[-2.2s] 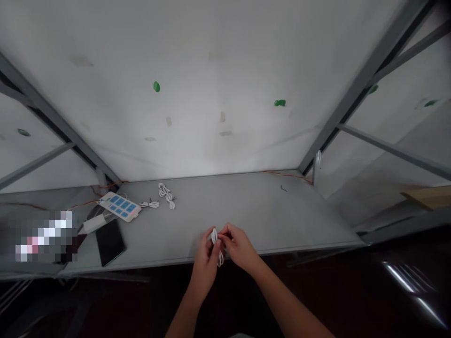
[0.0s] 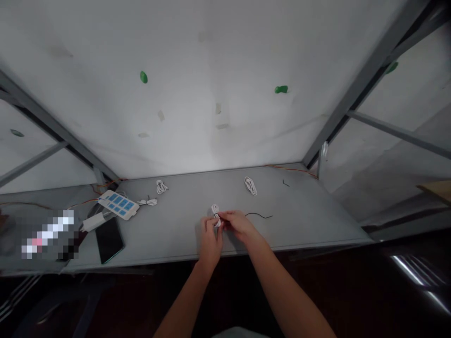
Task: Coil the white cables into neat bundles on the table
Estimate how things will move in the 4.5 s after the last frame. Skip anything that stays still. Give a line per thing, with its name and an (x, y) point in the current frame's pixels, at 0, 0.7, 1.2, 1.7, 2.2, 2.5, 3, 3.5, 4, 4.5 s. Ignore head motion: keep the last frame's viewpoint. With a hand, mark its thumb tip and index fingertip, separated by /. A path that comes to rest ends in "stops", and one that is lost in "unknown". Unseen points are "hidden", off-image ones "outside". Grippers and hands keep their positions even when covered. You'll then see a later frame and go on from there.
white cable: (216, 215) (217, 225) (217, 239) (213, 218) (209, 226) (209, 231) (197, 237) (220, 218) (245, 185) (241, 181)
white cable: (147, 202) (147, 202) (147, 202) (147, 202) (147, 202) (147, 202) (147, 202) (147, 202) (149, 199) (200, 215)
black twist tie: (218, 216) hidden hidden (215, 217) (214, 222) (213, 225) (241, 212) (254, 221) stops
left hand: (220, 224)/(219, 221) (212, 227)/(217, 222) (212, 232)/(224, 227) (215, 222)/(215, 218) (219, 230)/(213, 214) (213, 217)/(215, 222) (204, 224)/(204, 225) (225, 224)/(226, 216) (160, 201)/(151, 197) (206, 224)/(202, 212)
right hand: (216, 214)/(219, 219) (217, 224)/(218, 225) (213, 229)/(220, 236) (219, 213)/(221, 218) (214, 220)/(221, 225) (218, 225)/(218, 231) (250, 210)/(251, 215) (228, 211)/(224, 218) (248, 195)/(248, 189) (213, 215)/(214, 220)

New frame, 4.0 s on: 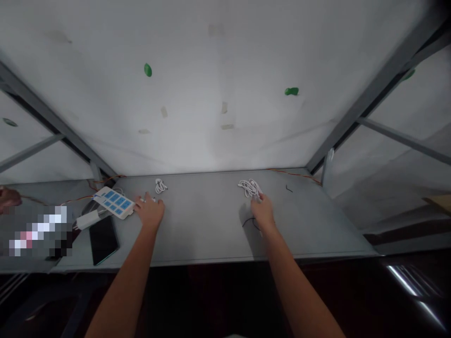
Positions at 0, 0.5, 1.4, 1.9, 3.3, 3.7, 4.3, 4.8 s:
white cable: (147, 198) (200, 218) (211, 239) (212, 244) (239, 192) (249, 190) stops
white cable: (161, 186) (161, 186) (161, 186) (161, 186) (161, 186) (160, 183) (201, 218) (216, 228)
black twist tie: hidden (205, 215) (214, 229) (220, 240) (251, 231) stops
left hand: (158, 200)/(149, 196) (206, 227)/(202, 215) (225, 252)/(215, 224) (216, 232)/(218, 238) (189, 209)/(183, 197) (169, 186)/(167, 184) (202, 223)/(203, 220) (216, 229)/(216, 224)
right hand: (250, 199)/(251, 193) (213, 219)/(214, 224) (215, 234)/(220, 237) (229, 240)/(222, 243) (240, 191)/(238, 191) (248, 209)/(248, 199) (212, 225)/(213, 222) (243, 224)/(242, 226)

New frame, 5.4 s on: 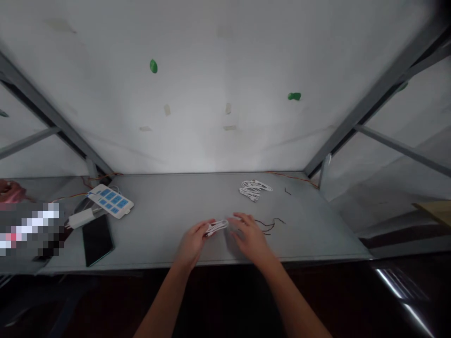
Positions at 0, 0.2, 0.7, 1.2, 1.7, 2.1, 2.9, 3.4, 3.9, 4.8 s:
white cable: (216, 226) (208, 230) (209, 221) (202, 217) (203, 215) (203, 216) (205, 215) (208, 213) stops
left hand: (209, 224)/(214, 221) (205, 225)/(210, 221) (205, 219)/(205, 216) (200, 216)/(198, 218) (198, 215)/(196, 213) (197, 217)/(194, 212) (196, 216)/(195, 216) (190, 218)/(189, 217) (203, 221)/(206, 223) (191, 221)/(194, 216)
right hand: (237, 230)/(230, 219) (217, 232)/(208, 227) (217, 220)/(215, 217) (214, 229)/(211, 225) (217, 225)/(212, 219) (217, 222)/(209, 220) (222, 218)/(217, 221) (229, 215)/(227, 214) (218, 218)/(217, 216) (227, 214)/(223, 221)

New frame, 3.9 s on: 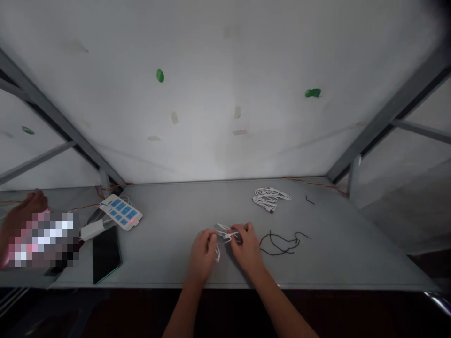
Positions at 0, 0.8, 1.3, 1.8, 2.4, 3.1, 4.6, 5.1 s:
white cable: (223, 236) (222, 232) (223, 235) (211, 236) (223, 206) (226, 196) (212, 201) (206, 207)
left hand: (214, 235)/(217, 237) (201, 235)/(204, 229) (200, 237)/(201, 226) unknown
right hand: (231, 231)/(230, 229) (241, 228)/(236, 235) (257, 223)/(253, 228) (213, 240)/(211, 240) (224, 203)/(225, 208) (227, 197)/(227, 202) (260, 191)/(258, 190) (313, 182)/(305, 186)

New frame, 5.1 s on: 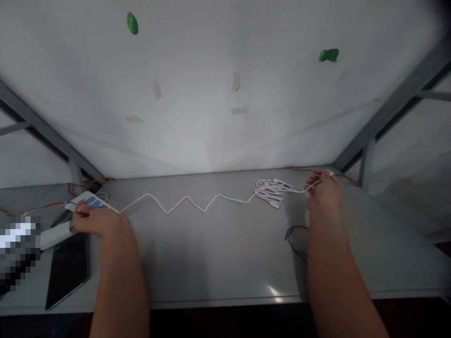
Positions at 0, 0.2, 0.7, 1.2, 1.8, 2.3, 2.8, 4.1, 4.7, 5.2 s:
white cable: (201, 204) (207, 208) (214, 200) (216, 188) (216, 188) (211, 192) (223, 205) (224, 195) (219, 197) (219, 197)
black twist tie: (297, 227) (297, 227) (297, 227) (297, 227) (297, 227) (297, 227) (297, 227) (297, 227) (296, 211) (294, 198)
right hand: (326, 169)/(316, 174) (325, 170)/(311, 173) (257, 174)/(255, 181) (223, 196)/(215, 193) (223, 196)/(215, 195) (262, 172)/(261, 173) (224, 202)/(224, 201) (227, 187)/(227, 191) (296, 221)/(290, 215) (308, 204)/(308, 205)

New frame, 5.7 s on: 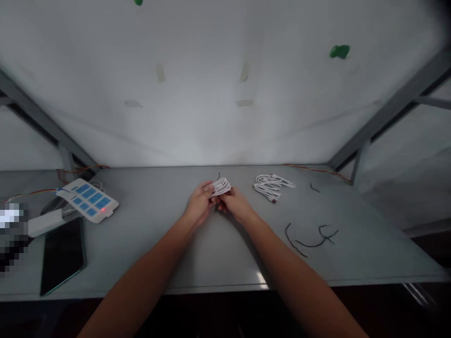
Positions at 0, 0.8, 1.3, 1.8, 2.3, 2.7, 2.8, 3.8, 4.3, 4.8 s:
white cable: (221, 187) (211, 188) (208, 189) (213, 194) (214, 195) (218, 191) (219, 193) (218, 194) (218, 185) (217, 192)
black twist tie: (218, 177) (201, 181) (195, 184) hidden hidden hidden hidden hidden (222, 189) hidden
left hand: (216, 185)/(214, 184) (203, 183)/(205, 187) (203, 186)/(205, 191) (209, 191)/(215, 192) (218, 192)/(219, 193) (223, 196)/(220, 192) (223, 193)/(220, 191) (222, 191)/(221, 187) (216, 192)/(223, 201) (221, 196)/(223, 193)
right hand: (214, 195)/(212, 199) (215, 200)/(212, 205) (210, 193)/(209, 201) (219, 196)/(213, 197) (222, 190)/(221, 193) (222, 187)/(224, 191) (222, 186)/(226, 190) (223, 191)/(223, 194) (224, 189)/(225, 192) (225, 193)/(224, 194)

